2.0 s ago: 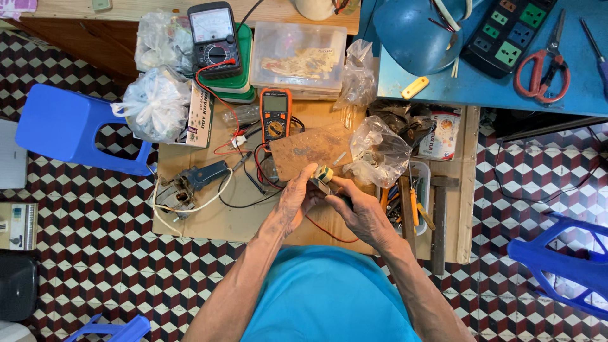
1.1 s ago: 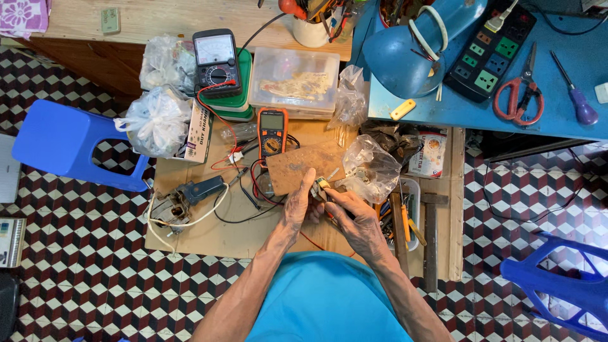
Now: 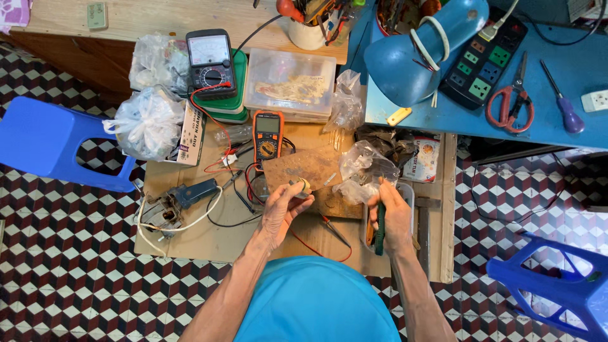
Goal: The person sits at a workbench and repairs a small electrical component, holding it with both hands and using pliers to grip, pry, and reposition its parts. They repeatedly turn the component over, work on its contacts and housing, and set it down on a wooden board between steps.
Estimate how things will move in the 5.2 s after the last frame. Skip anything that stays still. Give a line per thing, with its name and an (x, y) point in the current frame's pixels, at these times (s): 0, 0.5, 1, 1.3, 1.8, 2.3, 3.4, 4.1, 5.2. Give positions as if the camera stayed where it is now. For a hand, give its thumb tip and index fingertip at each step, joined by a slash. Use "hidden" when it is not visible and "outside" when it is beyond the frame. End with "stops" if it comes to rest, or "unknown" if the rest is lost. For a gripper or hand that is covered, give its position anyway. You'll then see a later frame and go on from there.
small transformer with yellow tape: (301, 187) (287, 200) (304, 192) (303, 182) (299, 177) (304, 177) (302, 181) (311, 185) (320, 187)
green-handled pliers: (380, 226) (378, 230) (377, 233) (377, 233) (350, 240) (346, 241) (353, 238) (335, 230) (339, 232)
small silver metal strip: (330, 179) (343, 182) (366, 178) hidden hidden hidden hidden hidden hidden
left hand: (298, 184)/(301, 187) (285, 199)/(289, 198) (300, 193)/(302, 181) (290, 180)/(301, 174) (280, 173)/(298, 163) (288, 177)/(299, 165) (289, 183)/(299, 168) (294, 179)/(311, 180) (308, 178)/(316, 191)
right hand: (384, 188)/(375, 180) (331, 176)/(340, 175) (375, 177)/(373, 170) (374, 176)/(372, 169) (333, 217)/(330, 214) (345, 215)/(339, 203) (352, 211)/(345, 199) (332, 213)/(323, 190) (338, 209)/(328, 190)

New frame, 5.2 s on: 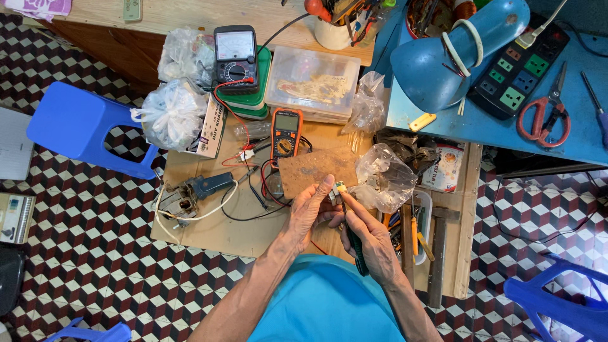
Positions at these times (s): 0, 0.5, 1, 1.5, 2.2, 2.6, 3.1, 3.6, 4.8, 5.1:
small transformer with yellow tape: (337, 190) (338, 190) (337, 186) (327, 168) (323, 178) stops
green-handled pliers: (353, 238) (354, 237) (354, 238) (343, 215) (340, 221) (333, 206) (330, 205) (330, 205) (333, 218) (332, 205)
left hand: (326, 181)/(332, 194) (327, 181)/(334, 190) (333, 182)/(331, 179) (327, 164)/(331, 156) (327, 186)/(317, 168) (324, 188)/(317, 169) (322, 187)/(317, 170) (322, 187)/(317, 172) (321, 184)/(320, 169) (320, 185)/(321, 168)
right hand: (354, 215)/(345, 194) (354, 216)/(346, 195) (354, 216)/(345, 197) (339, 188)/(335, 174) (334, 198)/(330, 183) (326, 205)/(327, 186) (326, 203)/(324, 186) (328, 203)/(323, 188) (326, 192)/(326, 176) (320, 196)/(325, 173)

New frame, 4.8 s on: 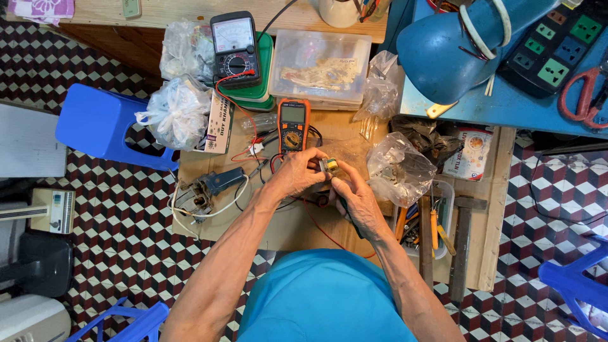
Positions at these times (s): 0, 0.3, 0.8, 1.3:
green-handled pliers: (346, 209) (344, 196) stops

